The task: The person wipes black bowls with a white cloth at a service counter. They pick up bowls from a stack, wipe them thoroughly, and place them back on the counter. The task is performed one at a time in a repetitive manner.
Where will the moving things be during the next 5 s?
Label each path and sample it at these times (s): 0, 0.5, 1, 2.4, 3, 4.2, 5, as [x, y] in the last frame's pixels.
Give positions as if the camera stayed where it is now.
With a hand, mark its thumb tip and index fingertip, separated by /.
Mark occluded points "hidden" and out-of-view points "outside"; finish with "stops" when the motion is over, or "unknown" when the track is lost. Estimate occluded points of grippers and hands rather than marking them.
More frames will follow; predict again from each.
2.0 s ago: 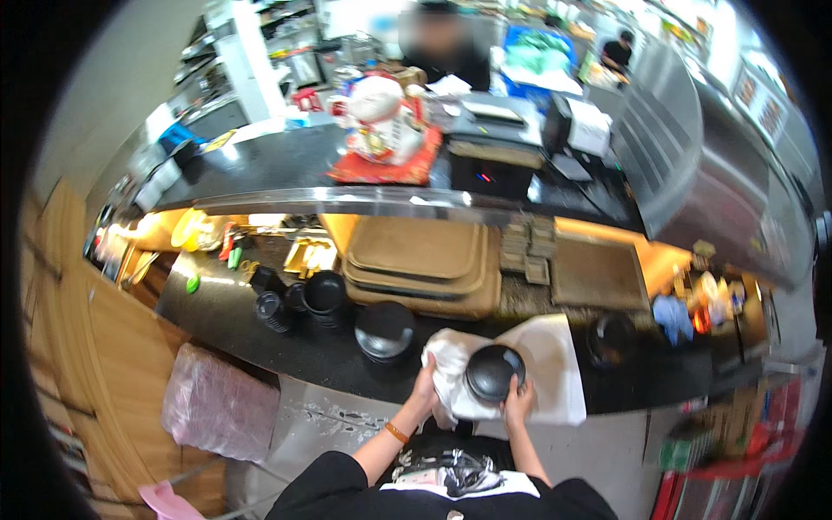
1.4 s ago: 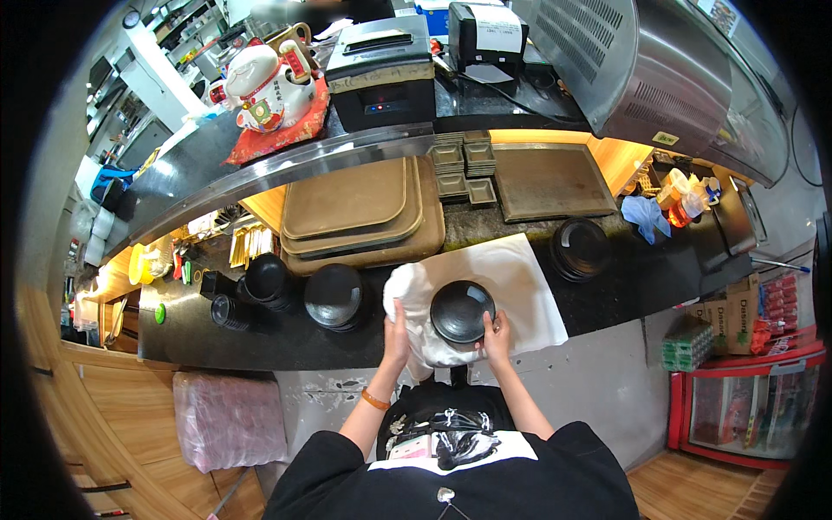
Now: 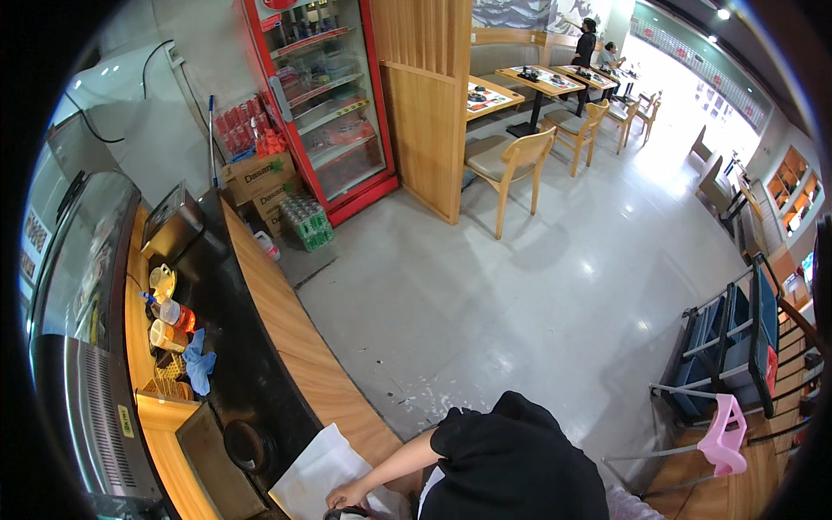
white cloth: [325, 478] [333, 494] [330, 500] [332, 500] [327, 499] outside [332, 503]
shallow black bowl: [348, 515] [351, 507] [345, 515] [343, 509] [336, 511] outside [352, 515]
left hand: [351, 499]/[332, 504] [350, 504]/[336, 509] [382, 501]/[367, 505] [332, 497]/[308, 502] [353, 491]/[329, 494] outside [342, 517]/outside
right hand: [338, 509]/[333, 510] [344, 503]/[338, 498] [345, 490]/[342, 489] [341, 489]/[342, 490] [339, 476]/[344, 487] [352, 516]/outside [343, 495]/[343, 503]

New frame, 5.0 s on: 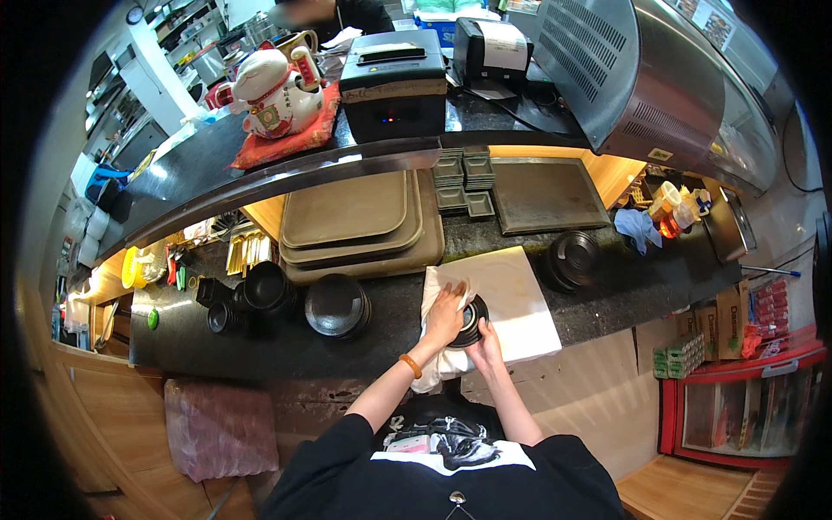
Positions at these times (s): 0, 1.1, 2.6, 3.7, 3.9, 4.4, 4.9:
white cloth: [484, 305] [484, 307] [472, 312] [464, 321] [477, 313] [437, 347] [465, 320]
shallow black bowl: [465, 320] [465, 315] [576, 252] [571, 257] stops
shallow black bowl: [334, 304] [334, 304] [334, 304] [334, 304] [334, 304] [358, 286] [407, 289]
left hand: [464, 305]/[464, 284] [459, 314]/[462, 293] [386, 323]/[403, 315] [410, 325]/[416, 317] [415, 321]/[417, 319] [413, 310]/[418, 305] [400, 319]/[407, 311]
right hand: [484, 318]/[473, 310] [487, 311]/[477, 308] [560, 269]/[567, 256] [456, 266]/[460, 269] [355, 298]/[375, 292] [374, 273]/[386, 263] [438, 288]/[446, 272]

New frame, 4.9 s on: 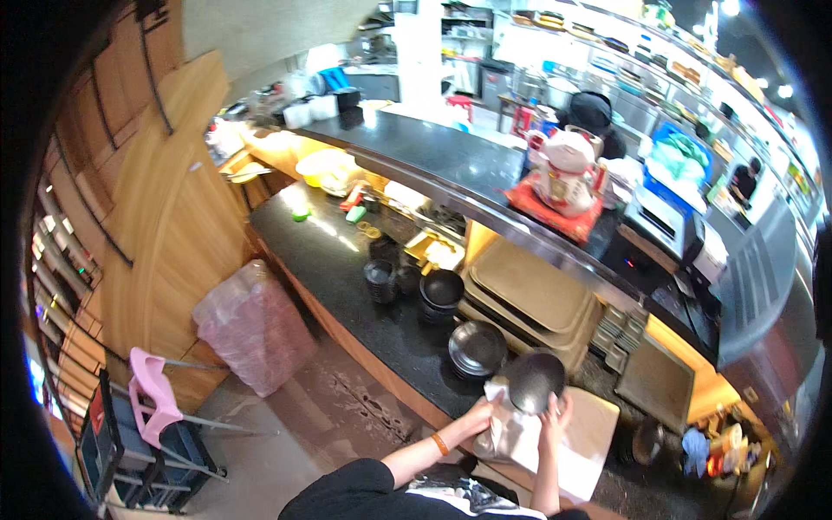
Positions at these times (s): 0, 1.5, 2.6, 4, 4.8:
white cloth: [546, 435] [559, 434] [566, 437] stops
shallow black bowl: [536, 382] [545, 428] [547, 417] [548, 441] [547, 431]
left hand: [506, 397]/[514, 396] [547, 422]/[558, 406] [525, 399]/[532, 387] [524, 458]/[552, 450] [533, 440]/[556, 431]
right hand: [554, 399]/[564, 393] [553, 434]/[552, 431] [540, 441]/[556, 433] [566, 454]/[558, 438] [554, 438]/[555, 434]

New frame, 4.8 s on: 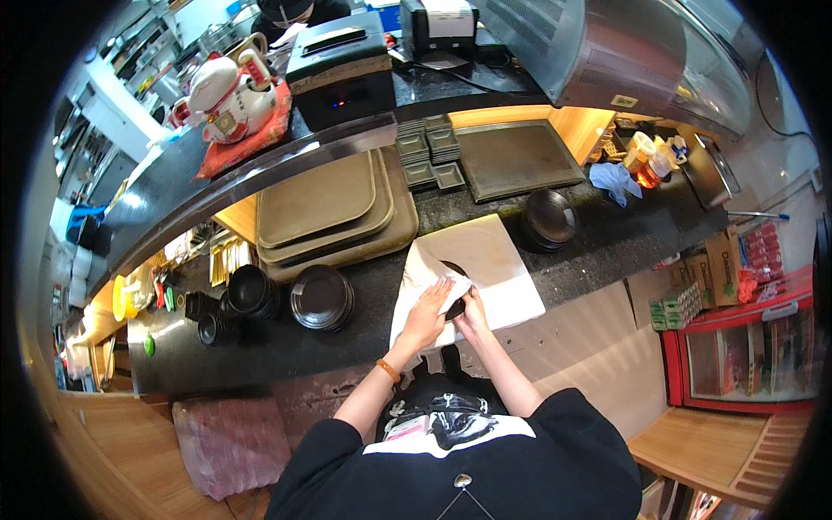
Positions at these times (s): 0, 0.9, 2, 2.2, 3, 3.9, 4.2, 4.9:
shallow black bowl: [447, 290] [553, 213] stops
shallow black bowl: [318, 296] [318, 296] [326, 291] [335, 274] [446, 290] [440, 290] [450, 285] [433, 285]
left hand: [442, 311]/[451, 285] [384, 308]/[407, 299] [393, 304]/[411, 296] [392, 303]/[406, 296] [435, 331]/[443, 307] [434, 311]/[437, 284] [456, 311]/[464, 285] [363, 297]/[382, 287]
right hand: [461, 287]/[458, 282] [548, 227]/[545, 209] [347, 274]/[360, 267] [359, 253]/[369, 252] [471, 284]/[467, 283] [465, 292]/[460, 293] [483, 285]/[460, 293] [435, 317]/[423, 288]

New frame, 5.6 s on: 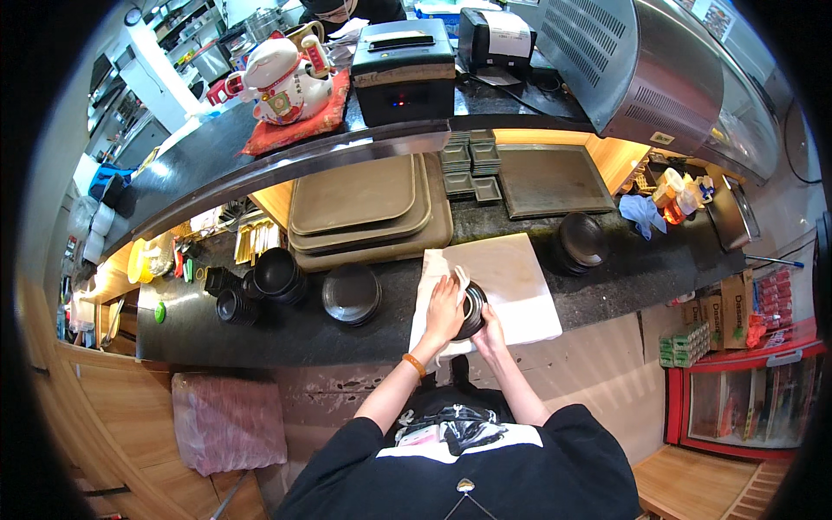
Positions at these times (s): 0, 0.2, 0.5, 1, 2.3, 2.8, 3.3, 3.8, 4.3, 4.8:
white cloth: [484, 292] [488, 293] [485, 297] [489, 292] [480, 297] [471, 299] [475, 303] [471, 299] [468, 308] [480, 297]
shallow black bowl: [463, 309] [474, 312] [471, 309] [459, 305] [587, 236] stops
shallow black bowl: [350, 292] [350, 292] [350, 292] [350, 292] [350, 292] [350, 292] [350, 292] [358, 287] [430, 277] [471, 295]
left hand: [463, 297]/[455, 277] [477, 318]/[483, 295] [454, 351]/[476, 327] [441, 314]/[438, 291] [392, 308]/[414, 300] [394, 309]/[417, 300] [401, 306]/[424, 296] [403, 305]/[424, 298] [381, 304]/[402, 294] [460, 344]/[474, 322]
right hand: [485, 305]/[475, 299] [500, 305]/[479, 298] [499, 305]/[478, 300] [482, 301]/[474, 298] [579, 244]/[579, 229] [568, 244]/[572, 228] [416, 269]/[426, 266] [377, 274]/[388, 269] [458, 274]/[470, 265] [502, 296]/[486, 294]

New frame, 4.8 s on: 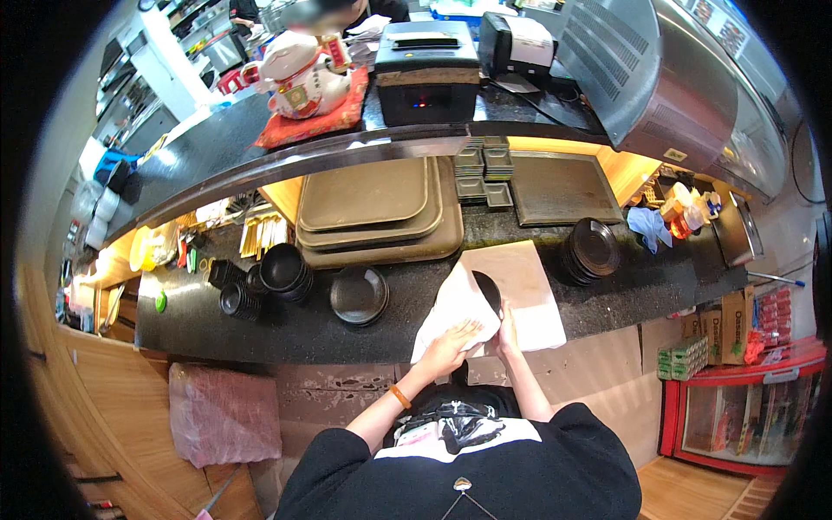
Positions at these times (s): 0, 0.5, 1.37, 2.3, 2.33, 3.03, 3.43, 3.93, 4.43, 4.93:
white cloth: [487, 302] [498, 299] [495, 298] [467, 305] [472, 305] [490, 298] [487, 301] [491, 298] [494, 296] [485, 305]
shallow black bowl: [478, 299] [480, 307] [480, 305] [466, 283] [472, 284] [479, 309] [472, 313] [464, 306] [474, 305] [604, 240]
left hand: [465, 348]/[480, 326] [487, 301]/[492, 281] [486, 301]/[489, 277] [388, 289]/[409, 281] [392, 287]/[411, 279] [476, 314]/[480, 293] [452, 352]/[473, 330] [457, 300]/[456, 280] [436, 313]/[447, 311] [403, 303]/[425, 298]
right hand: [508, 301]/[493, 298] [497, 303]/[483, 306] [497, 303]/[484, 308] [471, 304]/[470, 284] [476, 300]/[476, 283] [502, 300]/[477, 291] [487, 298]/[471, 296] [486, 296]/[474, 293] [499, 293]/[489, 288] [589, 244]/[594, 231]

